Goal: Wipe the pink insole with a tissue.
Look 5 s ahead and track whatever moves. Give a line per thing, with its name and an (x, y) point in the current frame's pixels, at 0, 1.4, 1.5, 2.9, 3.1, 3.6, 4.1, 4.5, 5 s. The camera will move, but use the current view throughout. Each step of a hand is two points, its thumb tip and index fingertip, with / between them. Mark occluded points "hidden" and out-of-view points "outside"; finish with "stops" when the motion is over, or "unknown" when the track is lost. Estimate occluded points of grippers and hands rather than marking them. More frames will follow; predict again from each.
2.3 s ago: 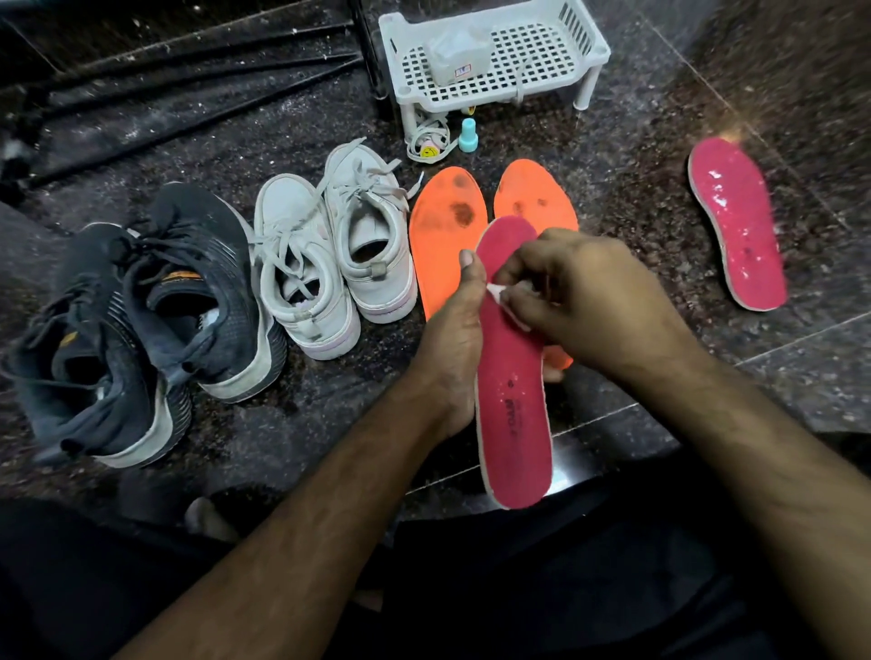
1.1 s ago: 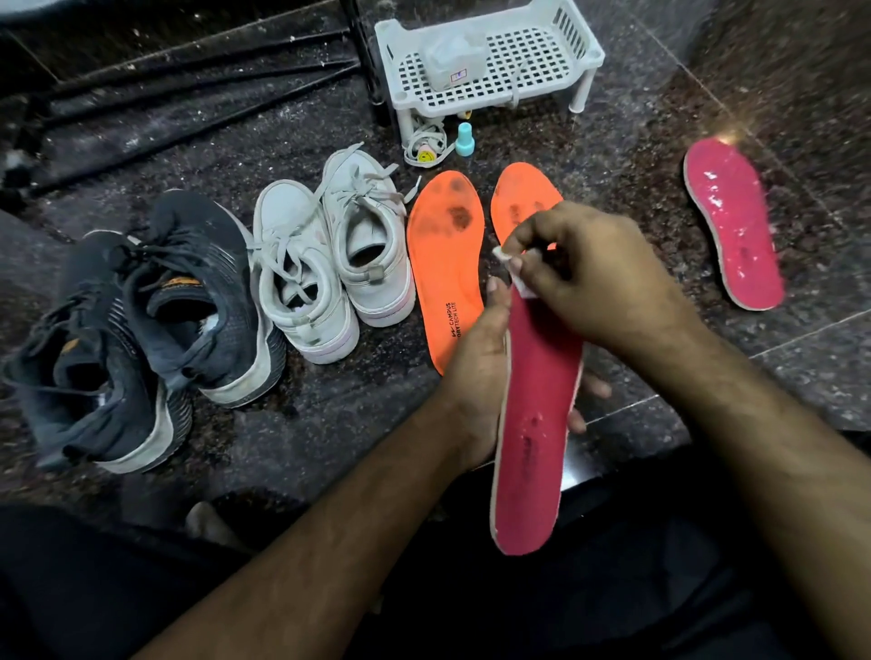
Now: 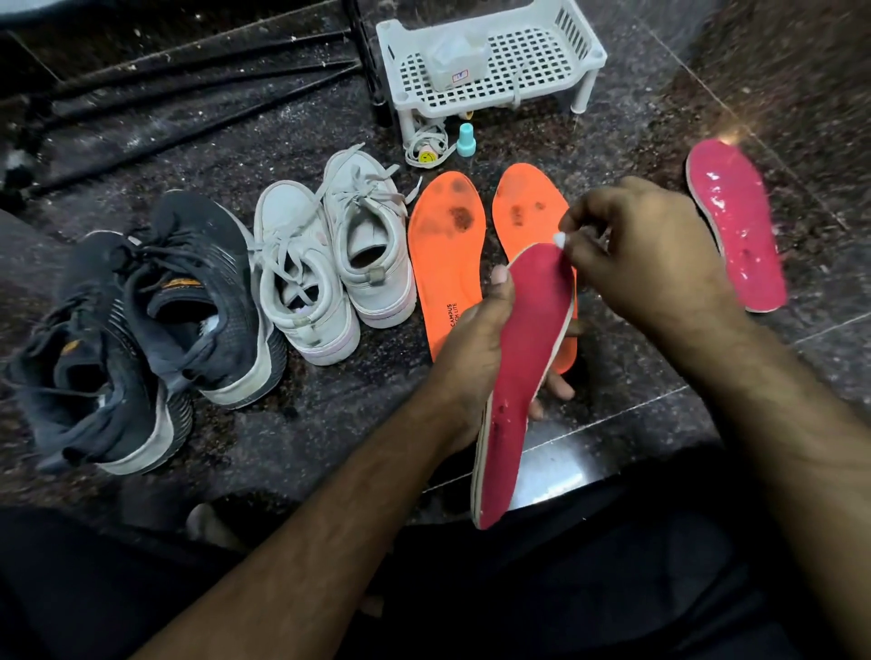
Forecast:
pink insole: (521, 374) (514, 369) (504, 379) (489, 317) (483, 313) (536, 352) (500, 332) (517, 342) (533, 345)
white tissue: (561, 241) (543, 270) (515, 349) (510, 334) (509, 344) (542, 306) (507, 399) (507, 306) (554, 300)
left hand: (506, 269)/(565, 326) (488, 265)/(565, 315) (485, 266)/(546, 330) (490, 276)/(530, 297) (482, 269)/(497, 290) (515, 283)/(580, 342) (471, 263)/(540, 311) (483, 269)/(565, 307) (523, 284)/(552, 301)
right hand: (568, 239)/(567, 229) (549, 273)/(557, 269) (506, 328)/(503, 319) (505, 316)/(507, 314) (501, 329)/(501, 320) (525, 296)/(526, 281) (491, 380)/(491, 383) (514, 310)/(515, 312) (540, 287)/(548, 281)

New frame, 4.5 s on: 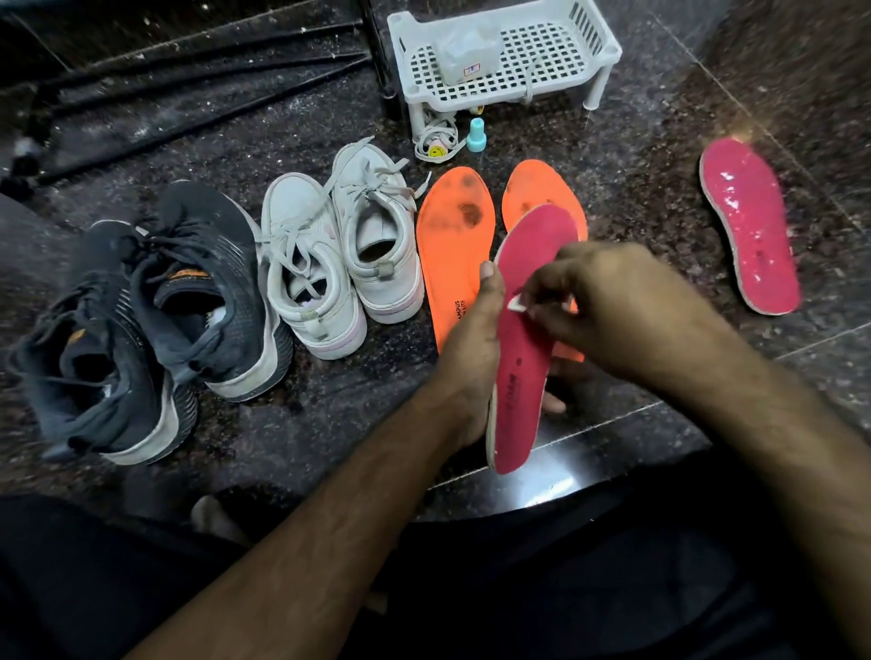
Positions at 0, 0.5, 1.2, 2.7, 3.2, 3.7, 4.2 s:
pink insole: (527, 340) (542, 343) (531, 350) (507, 327) (522, 349) (530, 344) (545, 356)
white tissue: (517, 303) (565, 298) (548, 319) (487, 382) (506, 332) (547, 315) (544, 305)
left hand: (494, 265)/(576, 306) (534, 281)/(562, 300) (522, 280)/(558, 306) (474, 255)/(533, 307) (497, 265)/(574, 314) (500, 267)/(570, 314) (506, 272)/(589, 314)
right hand: (525, 307)/(526, 309) (552, 285)/(560, 279) (527, 316)/(531, 315) (503, 386)/(496, 389) (521, 340)/(517, 341) (540, 305)/(549, 302) (535, 285)/(541, 287)

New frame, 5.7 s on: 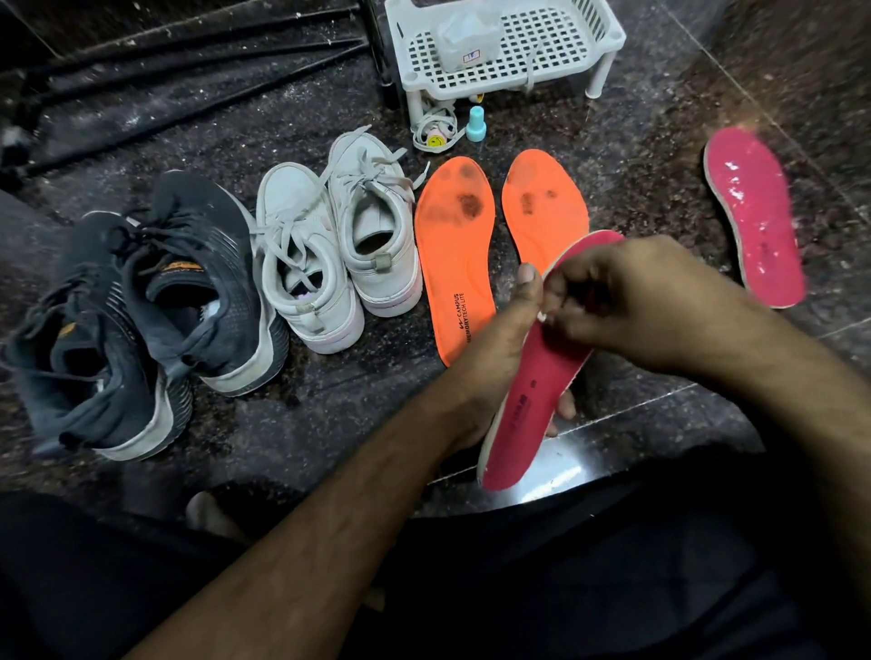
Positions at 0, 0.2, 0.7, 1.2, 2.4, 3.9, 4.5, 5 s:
pink insole: (550, 358) (553, 349) (555, 351) (560, 348) (567, 343) (544, 354) (545, 350) (524, 297)
white tissue: (543, 317) (593, 278) (589, 271) (608, 252) (644, 224) (579, 289) (575, 274) (521, 360)
left hand: (529, 272)/(588, 325) (530, 267)/(593, 336) (530, 275)/(589, 348) (538, 276)/(582, 348) (553, 281)/(589, 351) (530, 273)/(582, 348) (512, 269)/(592, 321) (493, 247)/(548, 288)
right hand: (551, 322)/(552, 319) (580, 265)/(598, 263) (580, 258)/(596, 258) (599, 229)/(612, 232) (646, 204)/(662, 207) (570, 301)/(565, 289) (565, 286)/(571, 276) (507, 371)/(503, 353)

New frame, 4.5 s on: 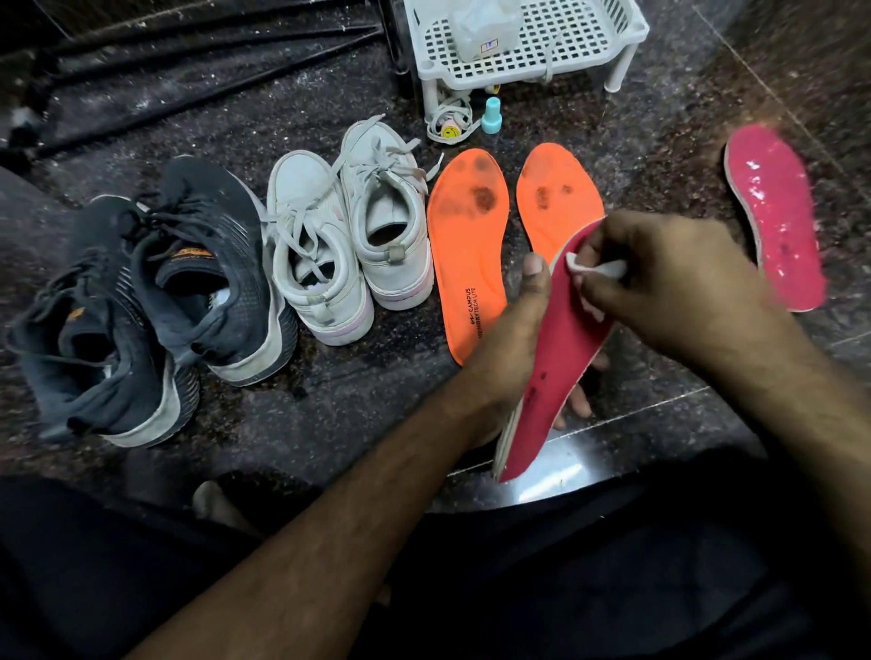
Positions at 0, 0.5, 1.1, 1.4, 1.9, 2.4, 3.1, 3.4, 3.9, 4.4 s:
pink insole: (559, 348) (541, 293) (557, 244) (579, 245) (534, 244) (571, 255) (589, 270) (567, 260) (576, 268) (579, 272)
white tissue: (593, 271) (536, 357) (532, 364) (547, 388) (553, 323) (543, 350) (576, 281) (531, 359) (546, 316) (552, 309)
left hand: (529, 264)/(608, 320) (510, 241)/(565, 285) (517, 245)/(570, 275) (530, 255)/(591, 296) (502, 251)/(563, 273) (534, 259)/(590, 307) (536, 256)/(608, 299) (513, 248)/(593, 291) (512, 248)/(605, 278) (511, 249)/(599, 307)
right hand: (582, 282)/(590, 272) (522, 368)/(518, 349) (516, 365)/(522, 349) (536, 305)/(547, 310) (534, 330)/(543, 318) (534, 340)/(542, 329) (571, 274)/(579, 267) (523, 350)/(533, 338) (536, 300)/(548, 293) (547, 297)/(552, 287)

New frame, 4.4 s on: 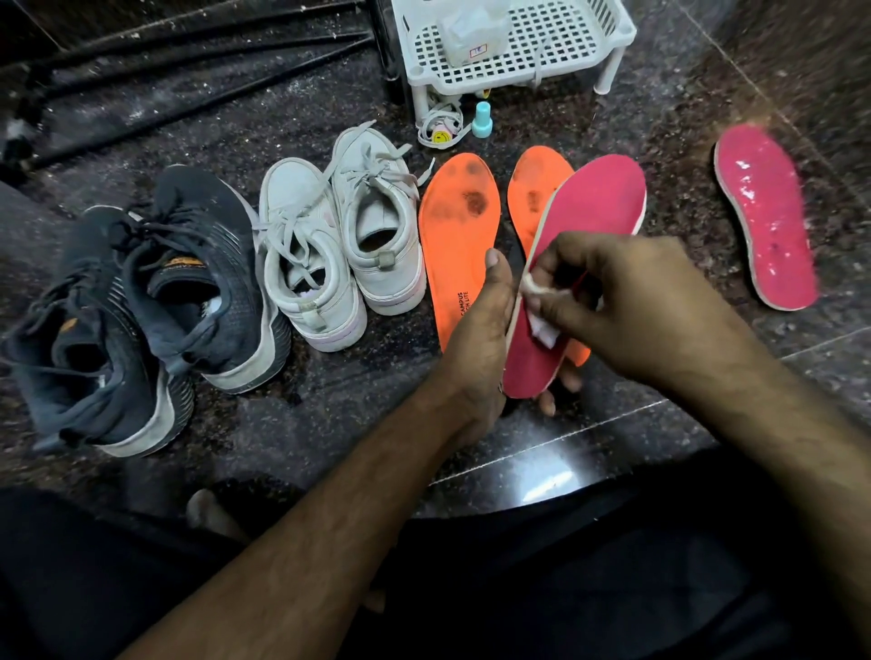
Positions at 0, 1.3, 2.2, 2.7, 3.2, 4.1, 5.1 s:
pink insole: (566, 275) (561, 293) (568, 272) (527, 307) (552, 327) (682, 229) (654, 244)
pink insole with white specks: (768, 218) (768, 218) (768, 218) (768, 218) (768, 218) (768, 218) outside
white tissue: (540, 313) (563, 289) (550, 361) (514, 361) (632, 229) (808, 236) (819, 149)
left hand: (499, 253)/(587, 310) (514, 257)/(598, 305) (531, 266)/(571, 308) (505, 261)/(562, 301) (536, 332)/(558, 285) (684, 235)/(660, 203) (742, 200)/(722, 172)
right hand: (536, 300)/(540, 291) (560, 278)/(568, 267) (541, 359)/(540, 350) (510, 365)/(506, 357) (634, 214)/(647, 205) (813, 227)/(774, 224) (802, 136)/(789, 180)

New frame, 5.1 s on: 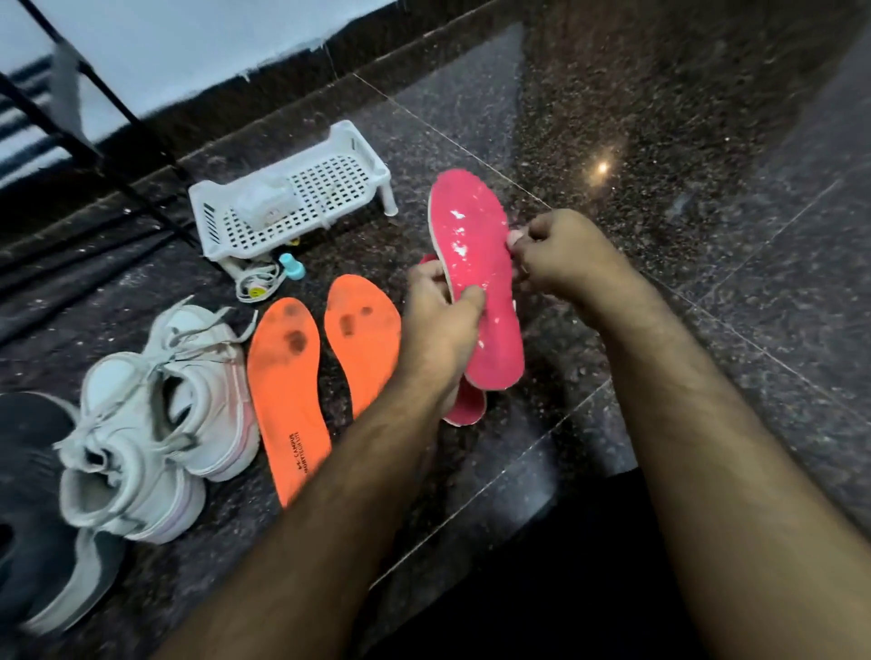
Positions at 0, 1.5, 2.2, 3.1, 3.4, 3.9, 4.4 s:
pink insole with white specks: (478, 279) (132, 613) outside outside outside outside outside
white tissue: (516, 241) (278, 390) (250, 441) (277, 447) (261, 512) (259, 554) (269, 545)
left hand: (476, 294)/(459, 274) (234, 446)/(325, 447) (230, 442)/(312, 469) (241, 454)/(339, 467) (251, 449)/(309, 486) (235, 443)/(315, 496) (250, 449)/(325, 487)
right hand: (499, 235)/(512, 265) (268, 399)/(271, 387) (256, 448)/(248, 437) (284, 461)/(267, 452) (261, 525)/(249, 518) (260, 568)/(243, 560) (270, 559)/(253, 555)

